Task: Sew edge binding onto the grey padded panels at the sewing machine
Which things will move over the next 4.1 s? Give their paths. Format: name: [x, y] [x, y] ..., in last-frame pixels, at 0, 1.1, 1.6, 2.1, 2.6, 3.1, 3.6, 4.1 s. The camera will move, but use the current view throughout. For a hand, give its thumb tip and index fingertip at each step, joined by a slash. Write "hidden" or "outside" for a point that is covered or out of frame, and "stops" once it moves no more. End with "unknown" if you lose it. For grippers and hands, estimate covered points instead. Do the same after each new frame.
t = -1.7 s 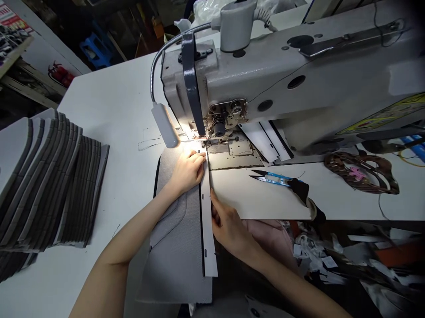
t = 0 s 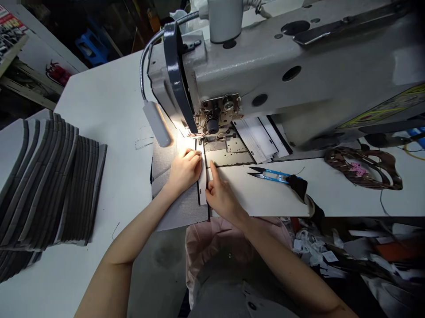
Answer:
grey padded panel: [174, 187] [166, 165] [167, 163] [169, 159] [169, 156] [163, 153] [160, 148] [160, 147]
white binding strip with black edge: [202, 168] [202, 156] [201, 150] [201, 151] [201, 149] [200, 145] [197, 142] hidden
left hand: [200, 161]/[203, 162] [199, 152]/[201, 156] [201, 157]/[201, 163] [200, 168]/[204, 169] [194, 163]/[204, 161] [195, 151]/[201, 151] [194, 147]/[198, 149] [191, 145]/[197, 147]
right hand: [207, 189]/[209, 161] [202, 177]/[213, 149] [203, 171]/[215, 142] [207, 172]/[209, 157] [212, 172]/[206, 175] [210, 161]/[203, 161] stops

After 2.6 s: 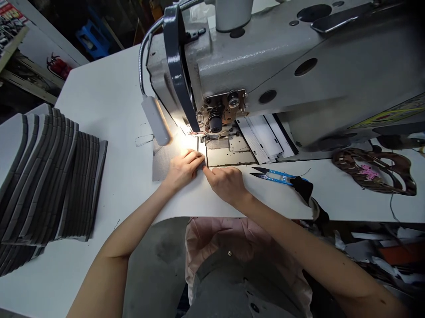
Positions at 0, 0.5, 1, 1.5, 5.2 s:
grey padded panel: [169, 154] [163, 151] [160, 145] [160, 144] hidden
left hand: [194, 161]/[205, 159] [196, 149]/[202, 149] [195, 145]/[199, 147] [192, 143]/[198, 145] [168, 193]/[174, 189]
right hand: [213, 171]/[207, 174] [211, 159]/[205, 159] [207, 159]/[201, 157] [209, 161]/[202, 159] [179, 193]/[181, 167]

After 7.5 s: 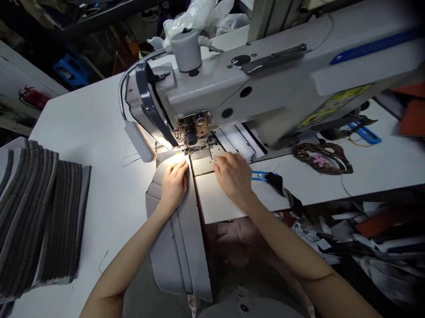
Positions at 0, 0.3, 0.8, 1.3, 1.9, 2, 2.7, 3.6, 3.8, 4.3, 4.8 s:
grey padded panel: [178, 225] [178, 227] [174, 237] [174, 233] [173, 226] [173, 223] [170, 208] [167, 196] [166, 191] [163, 180] [162, 174]
white binding strip with black edge: hidden [232, 138] [204, 227] [200, 217] [195, 213] [195, 210] [196, 203] [193, 190] [191, 186] [190, 177] [189, 172]
left hand: [182, 174]/[191, 165] [183, 174]/[191, 166] [173, 169]/[178, 165] [186, 176]/[192, 168] [186, 172]/[191, 169] [186, 171]/[191, 168] [193, 203]/[197, 188] [189, 184]/[195, 172] [188, 179]/[194, 168] [187, 175]/[193, 166] [188, 179]/[194, 171]
right hand: [216, 165]/[215, 166] [234, 149]/[233, 147] [192, 183]/[184, 182] [192, 182]/[188, 183] [210, 242]/[206, 240] [210, 239]/[204, 234] [209, 233]/[200, 207] [203, 239]/[198, 208] [202, 235]/[198, 208] [197, 216]/[194, 195] [195, 201]/[191, 185]

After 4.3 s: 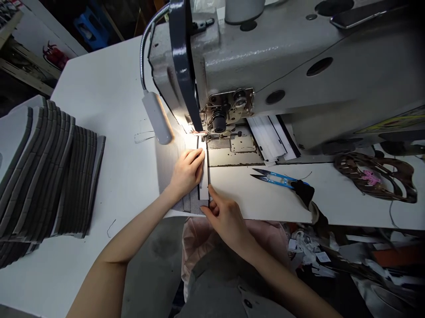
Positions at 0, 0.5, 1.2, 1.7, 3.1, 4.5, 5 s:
grey padded panel: [174, 163] [174, 157] [175, 147] [174, 145] [176, 132] [179, 123] [165, 134]
white binding strip with black edge: [203, 166] [203, 160] [203, 152] [202, 150] [202, 141] hidden hidden
left hand: [200, 163]/[209, 154] [201, 168]/[209, 160] [205, 161]/[206, 160] [200, 170]/[207, 168] [196, 149]/[201, 150] [189, 143]/[193, 141] unknown
right hand: [204, 207]/[204, 185] [204, 191]/[203, 174] [206, 175]/[207, 159] [208, 175]/[207, 163] [214, 157]/[204, 152] [211, 159]/[203, 150] [207, 173]/[202, 162]

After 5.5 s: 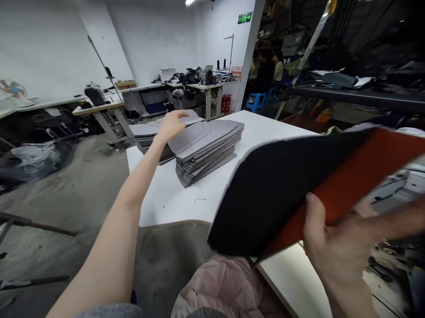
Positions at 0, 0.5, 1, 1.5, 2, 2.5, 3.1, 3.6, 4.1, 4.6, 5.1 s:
grey padded panel: [286, 190] [230, 233] [243, 192] [255, 195] [255, 195] hidden hidden hidden hidden hidden hidden
grey padded panel: [163, 125] [199, 74] [240, 267] [248, 262] [262, 255] [266, 260] [259, 255] [253, 256] [254, 254] [255, 257] [262, 257]
white binding strip with black edge: hidden hidden hidden hidden hidden hidden hidden outside outside outside [309, 290]
orange fabric piece: [355, 181] [280, 215] [296, 236] [313, 260] hidden hidden hidden hidden hidden hidden hidden
left hand: [192, 120]/[188, 124] [209, 126]/[203, 115] [310, 222]/[315, 222] [317, 227]/[311, 225] [321, 224]/[314, 218] [318, 234]/[321, 238] [313, 231]/[322, 238] [309, 230]/[322, 237] [308, 229]/[321, 237] [315, 234]/[321, 244] [317, 239]/[323, 247]
right hand: [294, 202]/[388, 182] [271, 215]/[272, 202] [289, 228]/[292, 232] [315, 264]/[299, 257] [330, 258]/[313, 257] [327, 257]/[312, 251] [373, 280]/[351, 271] outside outside outside outside/[300, 309]

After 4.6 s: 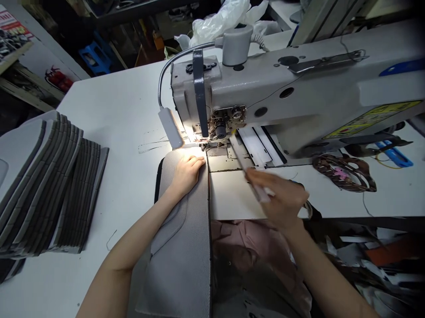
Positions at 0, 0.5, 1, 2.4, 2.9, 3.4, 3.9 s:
grey padded panel: [181, 234] [179, 234] [180, 233] [179, 206] [179, 193] [178, 181] [176, 172]
white binding strip with black edge: [248, 168] [209, 220] [209, 220] [206, 187] [206, 178] [206, 172] [205, 164]
left hand: [197, 164]/[206, 165] [198, 168]/[205, 168] [201, 172]/[208, 167] [206, 164]/[205, 167] [204, 158]/[204, 161] stops
right hand: [254, 179]/[243, 176] [220, 253]/[206, 254] [212, 219]/[209, 189] [211, 202]/[207, 177] [212, 210]/[210, 182] [209, 201]/[209, 181] [209, 186]/[211, 163]

